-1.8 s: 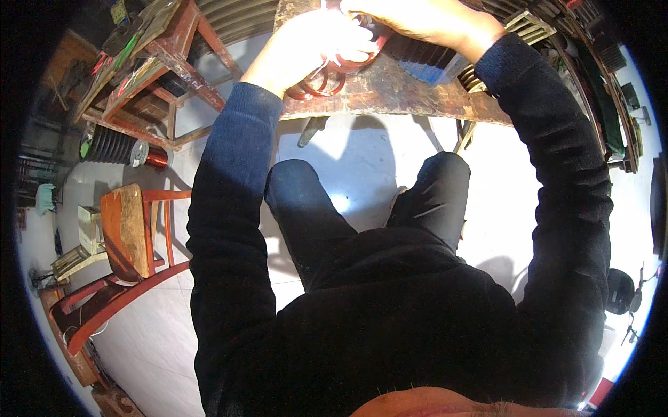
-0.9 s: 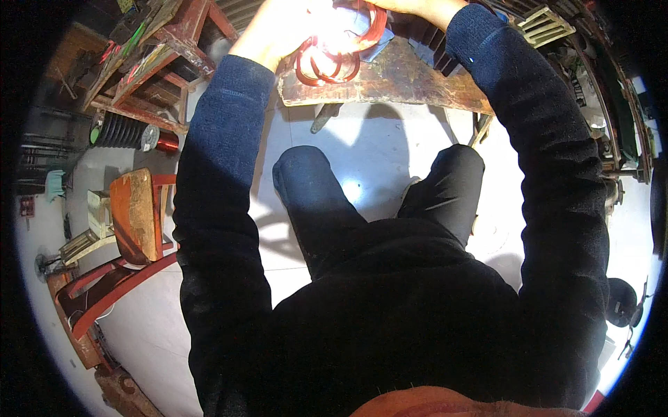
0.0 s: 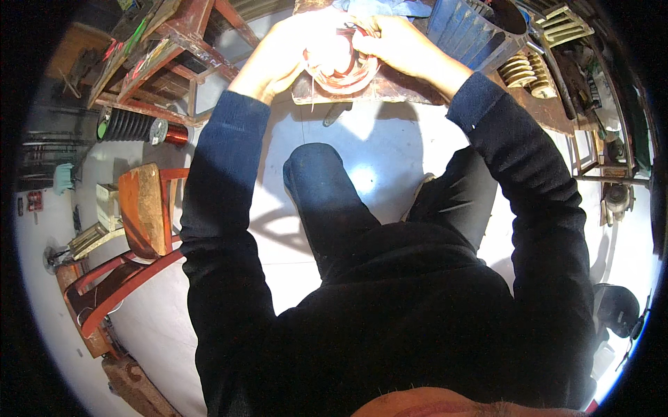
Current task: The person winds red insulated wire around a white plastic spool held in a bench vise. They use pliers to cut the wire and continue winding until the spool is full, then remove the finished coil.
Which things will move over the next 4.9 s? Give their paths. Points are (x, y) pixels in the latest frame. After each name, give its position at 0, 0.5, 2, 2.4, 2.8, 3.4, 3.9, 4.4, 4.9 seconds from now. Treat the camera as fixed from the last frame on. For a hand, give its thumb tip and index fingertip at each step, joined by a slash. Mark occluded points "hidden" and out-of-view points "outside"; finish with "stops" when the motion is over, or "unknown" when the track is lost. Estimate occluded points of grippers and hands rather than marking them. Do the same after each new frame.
bundle of red copper wire coils: (342, 60) (339, 54) (331, 56) (338, 63) (391, 26) (442, 77) (464, 121) (448, 103) (430, 97)
left hand: (321, 29)/(331, 18) (336, 32)/(337, 24) (333, 41)/(326, 30) (341, 32)/(338, 12) outside/(337, 6) (422, 74)/(413, 43) (441, 97)/(463, 73) (472, 93)/(491, 49) (355, 38)/(422, 31)
right hand: (354, 40)/(360, 39) (355, 37)/(361, 44) (341, 41)/(352, 31) (345, 24)/(344, 8) (423, 2)/outside (473, 62)/(467, 38) (513, 113)/(488, 75) (486, 54)/(467, 65) (460, 85)/(439, 47)

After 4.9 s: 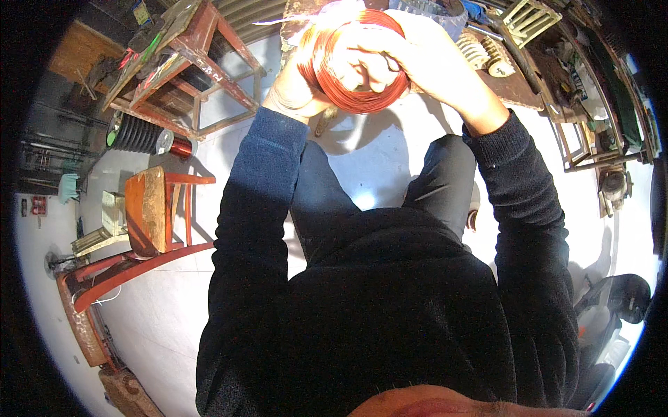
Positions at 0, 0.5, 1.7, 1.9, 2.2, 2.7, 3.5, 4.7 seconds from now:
bundle of red copper wire coils: (357, 60) (382, 37) (373, 60) (375, 55) (367, 55) (351, 63) (350, 48) (347, 57)
left hand: (303, 32)/(347, 20) (320, 51)/(330, 36) (385, 48)/(401, 41) (391, 78)/(402, 53) (370, 86)/(382, 62) (365, 102)/(374, 80) (355, 86)/(371, 77) (362, 96)/(367, 77)
right hand: (366, 42)/(356, 26) (394, 5)/(384, 3) (386, 32)/(368, 19) (386, 34)/(369, 22) (378, 42)/(363, 30) (356, 45)/(341, 35) (359, 42)/(350, 42) (356, 45)/(362, 51)

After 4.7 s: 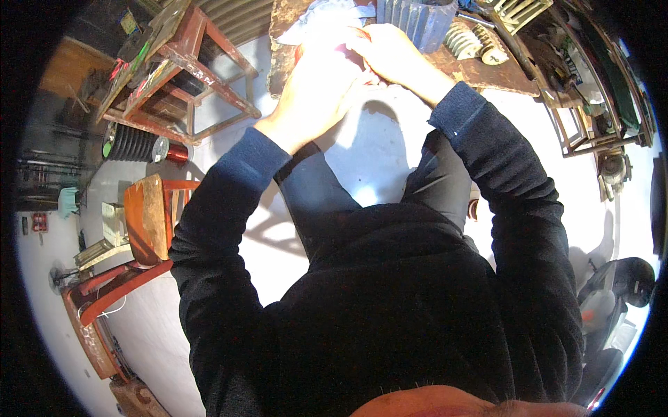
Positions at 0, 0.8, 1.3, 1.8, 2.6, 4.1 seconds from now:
bundle of red copper wire coils: (337, 52) (334, 59) (337, 50) (338, 54) (373, 52) (315, 74)
left hand: (355, 91)/(358, 71) (350, 81)/(352, 63) (359, 86)/(358, 67) (366, 90)/(355, 75) (354, 59)/(341, 36) (284, 74)/(293, 83)
right hand: (345, 40)/(352, 45) (342, 51)/(327, 46) (346, 49)/(333, 39) (353, 42)/(354, 51) (388, 36)/(380, 38) (340, 91)/(323, 46)

